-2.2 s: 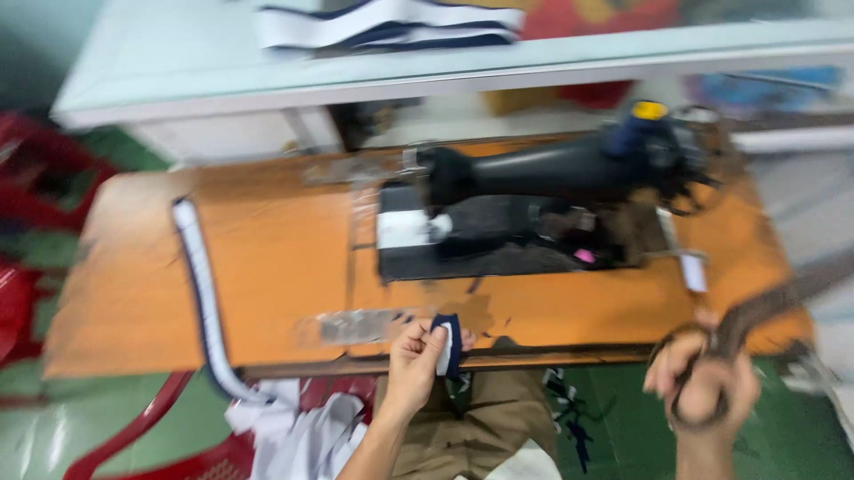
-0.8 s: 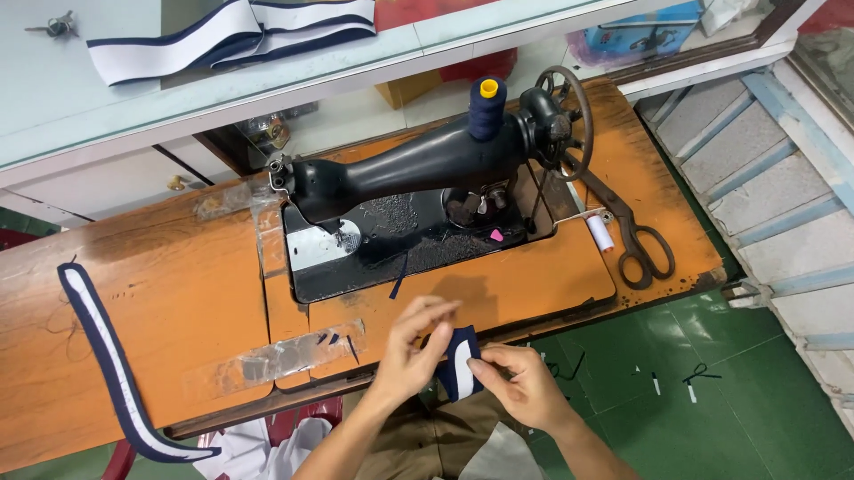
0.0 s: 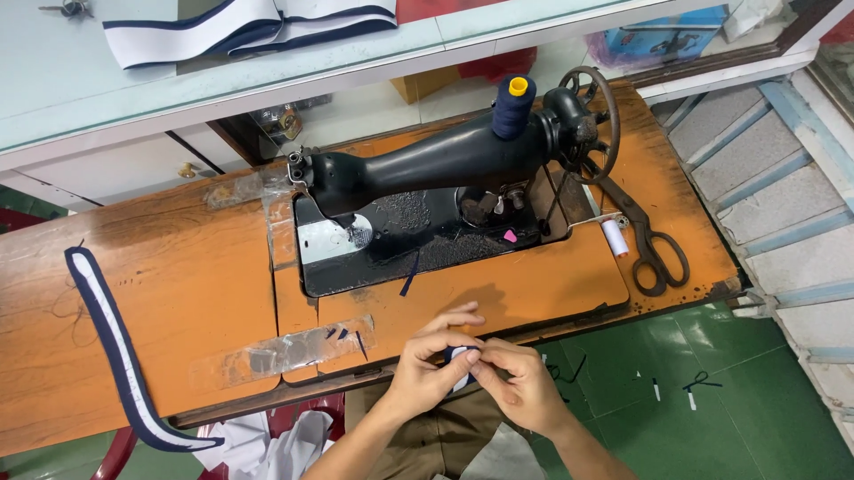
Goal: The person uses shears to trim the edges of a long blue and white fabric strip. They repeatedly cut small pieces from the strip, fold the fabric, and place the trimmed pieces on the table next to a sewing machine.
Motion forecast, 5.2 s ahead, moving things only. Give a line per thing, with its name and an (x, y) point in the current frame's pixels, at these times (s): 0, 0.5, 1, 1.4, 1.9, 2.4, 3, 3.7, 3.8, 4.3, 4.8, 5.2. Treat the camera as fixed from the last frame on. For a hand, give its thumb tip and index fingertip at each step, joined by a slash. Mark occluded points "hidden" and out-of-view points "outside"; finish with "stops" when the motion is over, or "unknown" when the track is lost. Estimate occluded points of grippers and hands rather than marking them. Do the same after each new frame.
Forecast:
navy and white fabric strip: (462, 367) (424, 357) (433, 349) (427, 352) (403, 370) (526, 325) (460, 378) (443, 373) (463, 372) (430, 375) (427, 383) (420, 385)
pink tailor's chalk: (510, 236) (508, 234) (441, 339) (437, 331) (454, 308) (471, 287) stops
left hand: (476, 353)/(483, 348) (436, 355)/(438, 342) (438, 335)/(439, 327) (435, 338)/(437, 332) (403, 349)/(404, 338) (403, 317)/(377, 272) (423, 383)/(412, 377) (441, 404)/(422, 349) (449, 388)/(445, 370) (405, 358)/(397, 327) (327, 308)/(315, 274) (404, 373)/(401, 341)
right hand: (468, 362)/(465, 368) (506, 240)/(511, 228) (449, 346)/(446, 330) (442, 341)/(440, 331) (475, 286)/(478, 276) (533, 339)/(523, 335) (473, 387)/(470, 373) (464, 373)/(443, 332) (450, 374)/(436, 321) (432, 346)/(440, 365) (430, 361)/(463, 379) (426, 363)/(442, 382)

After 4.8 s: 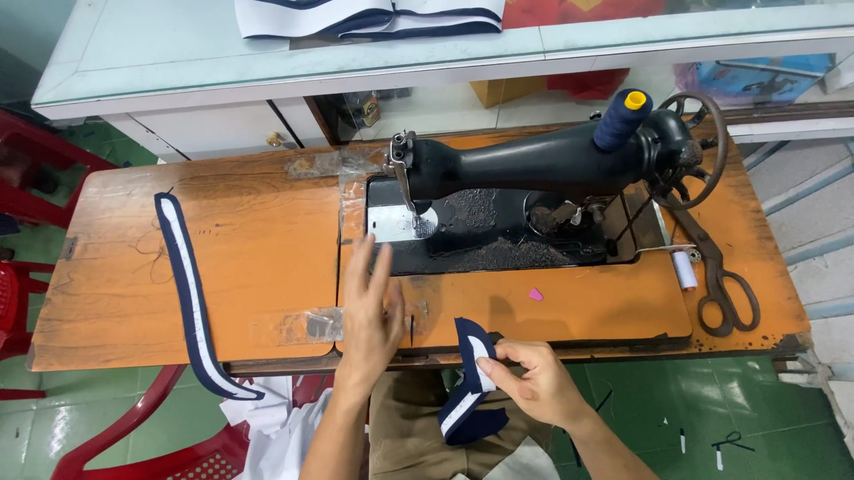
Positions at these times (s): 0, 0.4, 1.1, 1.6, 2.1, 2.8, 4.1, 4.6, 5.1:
navy and white fabric strip: (476, 380) (474, 380) (464, 384) (434, 377) (453, 387) (455, 388) (380, 319) (464, 362) (466, 369)
pink tailor's chalk: (536, 295) (536, 295) (536, 294) (452, 391) (451, 350) (450, 344) (526, 283) stops
left hand: (395, 288)/(394, 253) (466, 363)/(465, 333) (433, 336)/(435, 334) (423, 328)/(419, 315) (452, 354)/(452, 342) (453, 353)/(453, 346) (242, 268)/(240, 275) (454, 359)/(462, 352) (461, 360)/(465, 349)
right hand: (482, 359)/(513, 383) (480, 360)/(493, 382) (537, 307)/(539, 285) (470, 374)/(458, 383) (460, 355)/(457, 345) (461, 352)/(457, 340) (529, 400)/(506, 379) (469, 368)/(470, 393) (461, 373)/(451, 343)

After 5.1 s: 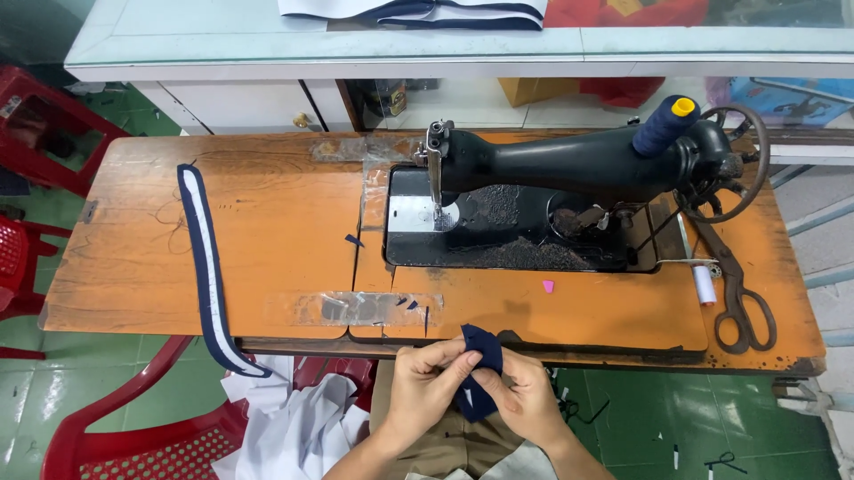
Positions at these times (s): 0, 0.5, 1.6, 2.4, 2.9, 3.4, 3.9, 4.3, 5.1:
navy and white fabric strip: (480, 367) (477, 377) (477, 370) (481, 368) (482, 370) (477, 373) (437, 296) stops
left hand: (477, 356)/(481, 346) (477, 363)/(483, 349) (475, 364)/(476, 350) (472, 365)/(478, 353) (471, 368)/(478, 353) (475, 366)/(481, 355) (367, 257)/(377, 270) (360, 272)/(366, 293) (355, 281)/(363, 291)
right hand: (474, 369)/(466, 340) (469, 377)/(458, 354) (480, 371)/(485, 365) (487, 371)/(482, 370) (481, 375)/(482, 372) (482, 383)/(488, 348) (494, 349)/(503, 312) (516, 341)/(550, 300) (527, 338)/(561, 307)

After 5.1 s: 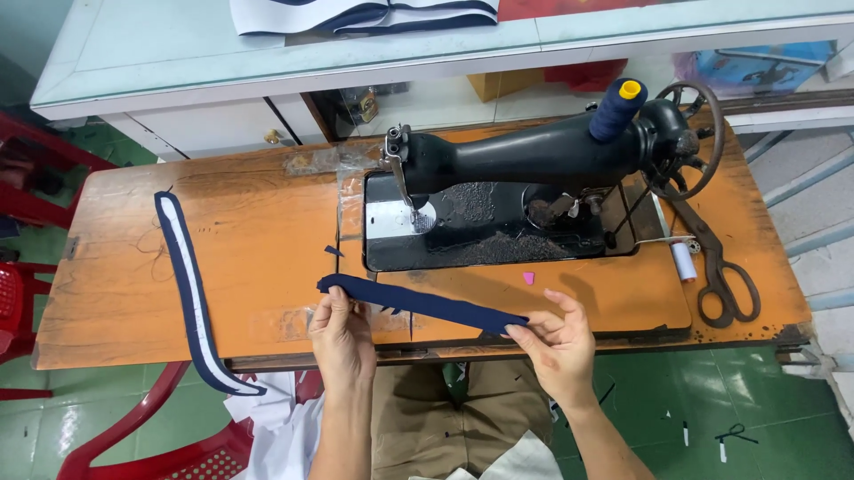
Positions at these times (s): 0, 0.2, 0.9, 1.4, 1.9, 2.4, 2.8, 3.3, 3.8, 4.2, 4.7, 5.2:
large metal shears: (710, 247) (710, 247) (714, 259) (741, 333) (598, 350) (595, 349) (595, 343) (523, 285) (445, 260) (413, 245) (414, 257) (414, 257)
navy and white fabric strip: (422, 303) (430, 303) (411, 298) (397, 294) (399, 285) (397, 286) (387, 279) (300, 227) stops
navy and white fabric strip: (191, 296) (191, 296) (191, 296) (191, 296) (191, 296) (191, 296) (191, 296) (191, 296) (230, 318) (317, 337) (382, 361) (426, 359)
left hand: (336, 291)/(344, 301) (395, 301)/(371, 273) (475, 332)/(477, 336) (474, 324)/(483, 325) (465, 338)/(474, 336) (463, 335)/(473, 332) (452, 319)/(456, 323) (321, 288)/(317, 263) (257, 372)/(260, 375) (365, 397)/(369, 402) (392, 388)/(417, 387) (197, 407)/(154, 404)
right hand: (513, 331)/(543, 297) (502, 340)/(535, 303) (718, 302)/(725, 269) (706, 346)/(724, 296) (632, 419)/(634, 343) (628, 414)/(631, 340) (627, 397)/(632, 338) (545, 341)/(559, 295) (469, 299)/(470, 265) (458, 289)/(441, 258) (407, 403)/(401, 365) (478, 401)/(467, 397)

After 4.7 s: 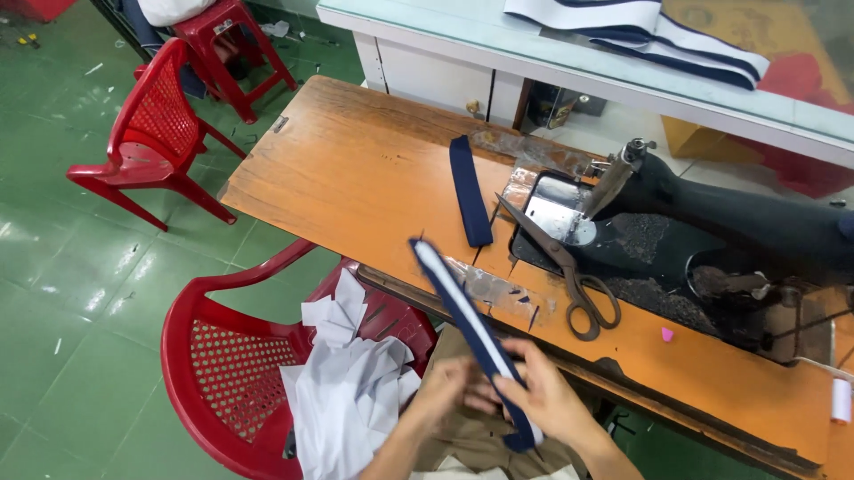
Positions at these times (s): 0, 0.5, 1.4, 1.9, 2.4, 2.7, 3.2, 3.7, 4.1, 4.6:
navy and white fabric strip: (478, 336) (519, 355) (540, 376) (556, 378) (560, 379) (562, 379) (542, 364) (554, 353) stops
pink tailor's chalk: (667, 335) (667, 335) (667, 335) (667, 335) (667, 335) (667, 335) (651, 332) (570, 365) (565, 359) (573, 357)
left hand: (479, 364)/(497, 376) (317, 292)/(291, 272) (535, 360)/(532, 362) (546, 367)/(554, 349) (557, 371)/(563, 357) (559, 366)/(563, 360) (534, 361)/(538, 355) (546, 365)/(554, 353) stops
right hand: (497, 382)/(499, 348) (559, 417)/(545, 409) (535, 376)/(540, 400) (553, 376)/(547, 393) (559, 375)/(554, 391) (564, 374)/(557, 380) (644, 337)/(654, 331) (570, 375)/(567, 362) (566, 370)/(563, 360) (574, 365)/(569, 357)

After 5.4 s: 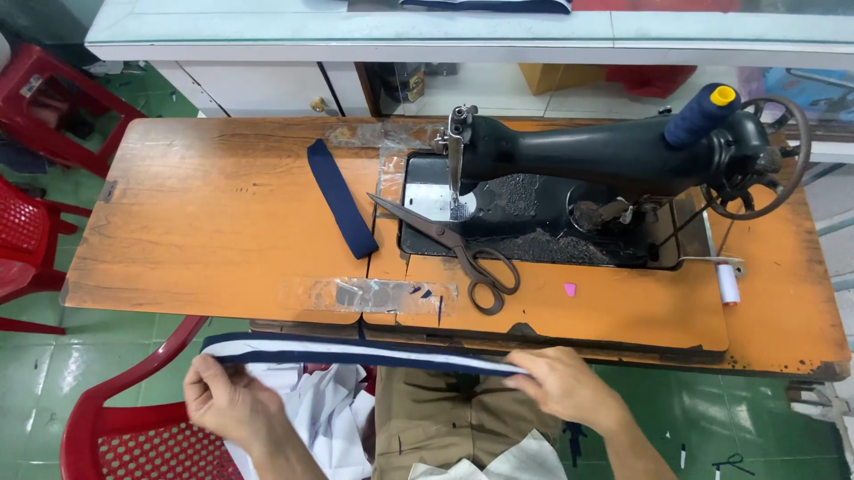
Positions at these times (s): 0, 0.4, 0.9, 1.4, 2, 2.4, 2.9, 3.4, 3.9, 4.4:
navy and white fabric strip: (367, 353) (470, 378) (474, 351) (460, 374) (462, 375) (461, 364) (396, 383) stops
pink tailor's chalk: (570, 289) (570, 289) (570, 289) (570, 289) (570, 289) (570, 289) (563, 292) (532, 317) (497, 344) (497, 342)
left hand: (214, 349)/(223, 357) (471, 392)/(466, 377) (466, 363)/(460, 339) (464, 339)/(476, 340) (477, 368)/(482, 343) (479, 358)/(483, 352) (476, 360)/(478, 354) (481, 354)/(482, 349) stops
right hand: (506, 382)/(507, 369) (477, 373)/(476, 352) (481, 353)/(490, 377) (468, 373)/(475, 397) (470, 372)/(484, 400) (471, 368)/(472, 382) (558, 296)/(566, 289) (535, 322)/(529, 312) (497, 359)/(493, 346) (500, 354)/(496, 344)

